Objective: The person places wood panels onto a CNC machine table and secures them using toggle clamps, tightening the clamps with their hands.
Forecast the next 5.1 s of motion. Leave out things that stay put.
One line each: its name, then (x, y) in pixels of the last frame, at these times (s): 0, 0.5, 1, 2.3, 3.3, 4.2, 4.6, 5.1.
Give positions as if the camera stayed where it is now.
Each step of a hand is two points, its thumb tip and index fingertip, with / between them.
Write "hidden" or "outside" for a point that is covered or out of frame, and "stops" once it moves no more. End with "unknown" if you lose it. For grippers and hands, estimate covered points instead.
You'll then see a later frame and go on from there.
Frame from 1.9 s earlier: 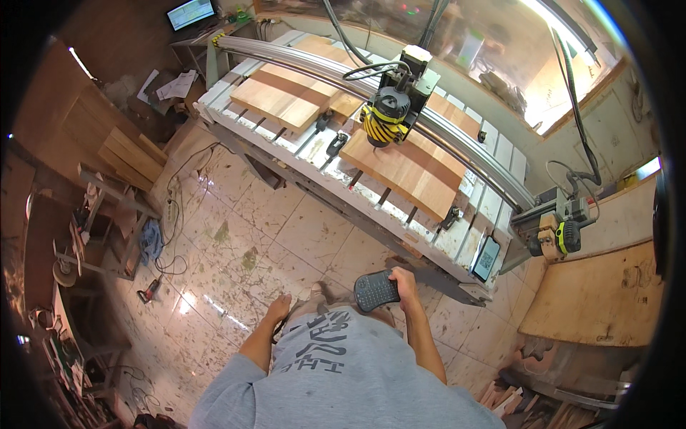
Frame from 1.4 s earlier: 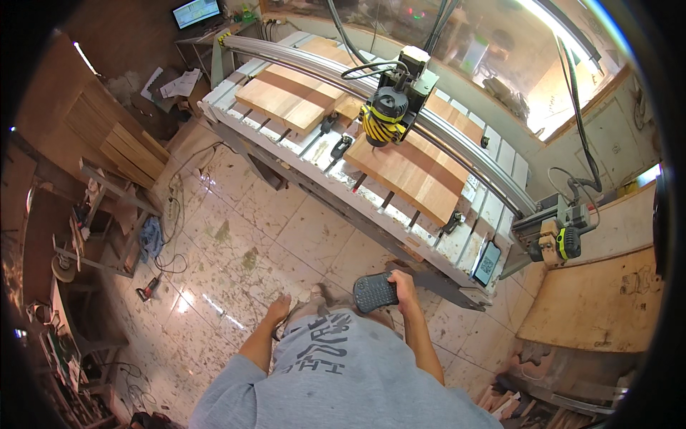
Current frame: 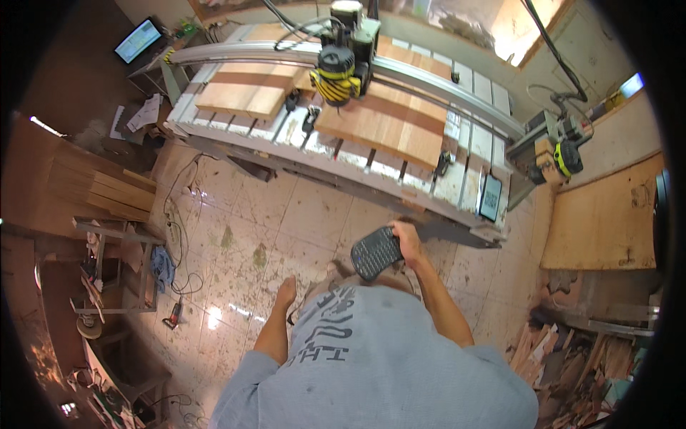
left hand: (292, 274)/(295, 280) (295, 271)/(298, 277) (296, 271)/(297, 277) (301, 278)/(298, 280) stops
right hand: (398, 228)/(390, 227) (397, 229)/(387, 232) (391, 230)/(391, 238) (394, 232)/(392, 241) stops

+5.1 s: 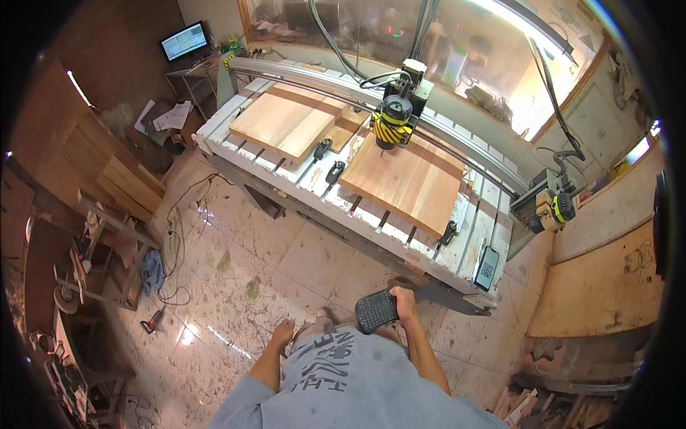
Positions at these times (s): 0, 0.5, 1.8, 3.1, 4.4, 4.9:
black mini wireless keyboard: (376, 310) (380, 302) (406, 291) (413, 288) stops
left hand: (293, 320)/(288, 320) (292, 320)/(288, 322) (311, 328)/(308, 332) (418, 313)/(403, 271) (416, 310)/(404, 273) (414, 307)/(403, 272)
right hand: (394, 290)/(392, 298) (392, 282)/(392, 290) (418, 267)/(415, 276) stops

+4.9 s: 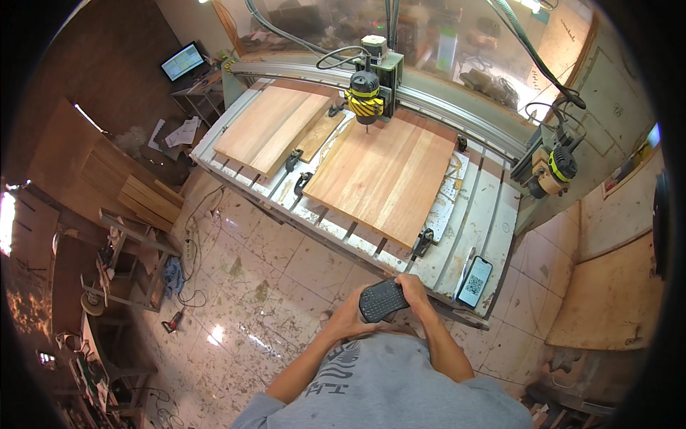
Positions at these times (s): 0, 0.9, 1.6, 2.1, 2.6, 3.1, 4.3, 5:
black mini wireless keyboard: (383, 300) (383, 301) (384, 302) (384, 302) (382, 302) (380, 305) (286, 335) (216, 367)
left hand: (379, 326)/(370, 286) (380, 327)/(372, 287) (380, 327)/(373, 288) (380, 328)/(372, 289) (379, 328)/(371, 289) (377, 331)/(367, 293) (290, 360)/(265, 336) (225, 380)/(207, 378)
right hand: (399, 278)/(397, 284) (400, 278)/(398, 287) (400, 279)/(398, 287) (400, 280)/(396, 286) (398, 280)/(395, 286) (394, 283)/(392, 290) (285, 305)/(288, 317) (204, 349)/(213, 356)

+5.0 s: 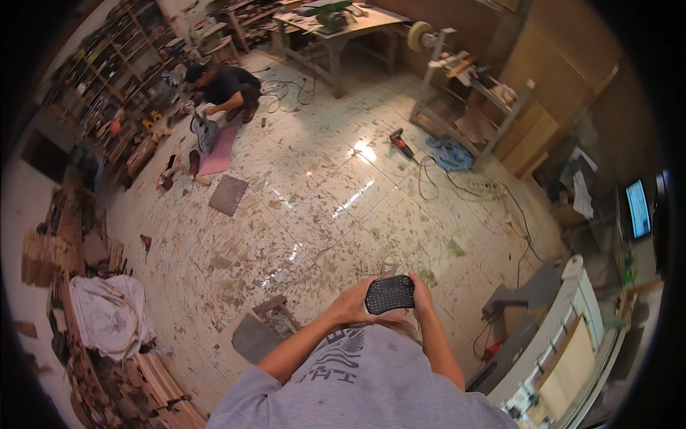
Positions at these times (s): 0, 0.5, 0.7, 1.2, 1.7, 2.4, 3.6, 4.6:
black mini wireless keyboard: (390, 294) (397, 217) (379, 213) (317, 162) (287, 178) (300, 171) (298, 155) (302, 157)
left hand: (378, 317)/(377, 278) (394, 237)/(377, 204) (381, 230)/(357, 204) (322, 175)/(298, 164) (303, 170)/(286, 193) (313, 155)/(307, 182) (312, 143)/(304, 167) (315, 146)/(306, 169)
right hand: (412, 272)/(400, 282) (409, 194)/(402, 208) (383, 189)/(380, 204) (313, 143)/(315, 158) (281, 146)/(294, 154) (287, 146)/(283, 157) (322, 146)/(328, 146) (326, 143)/(331, 145)

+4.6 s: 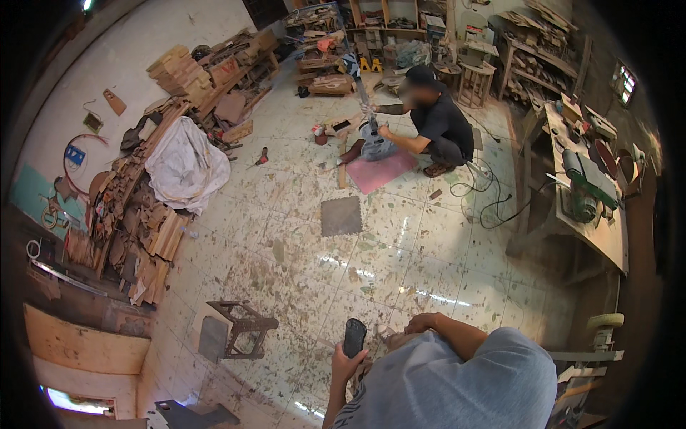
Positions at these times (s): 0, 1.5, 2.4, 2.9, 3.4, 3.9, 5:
black mini wireless keyboard: (354, 338) (337, 377) (339, 374) (338, 372) (352, 387) (382, 423) outside
left hand: (366, 351)/(347, 345) (347, 383)/(339, 395) (350, 383)/(340, 392) (349, 381)/(339, 387) (366, 392)/(358, 400) (397, 417)/(399, 423) outside
right hand: (404, 332)/(411, 331) (403, 306)/(410, 295) (394, 352)/(393, 343) (400, 359)/(400, 356) (402, 364)/(404, 357) (409, 371)/(409, 366) outside

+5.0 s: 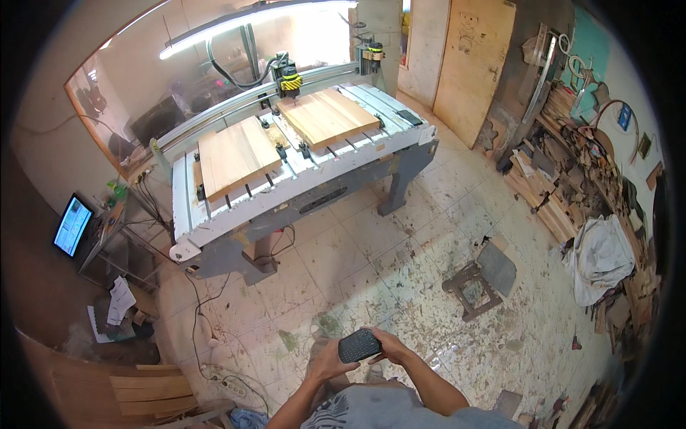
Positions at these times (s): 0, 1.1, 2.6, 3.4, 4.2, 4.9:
black mini wireless keyboard: (359, 345) (394, 164) (387, 111) (379, 105) stops
left hand: (356, 364)/(343, 339) (255, 311)/(249, 318) (292, 170)/(295, 177) (298, 156)/(292, 156) (303, 156)/(297, 155) (308, 170)/(298, 167)
right hand: (374, 326)/(361, 330) (414, 168)/(406, 169) (396, 110)/(393, 113) (376, 123)/(379, 122) (376, 121)/(381, 123) (340, 100)/(337, 98)

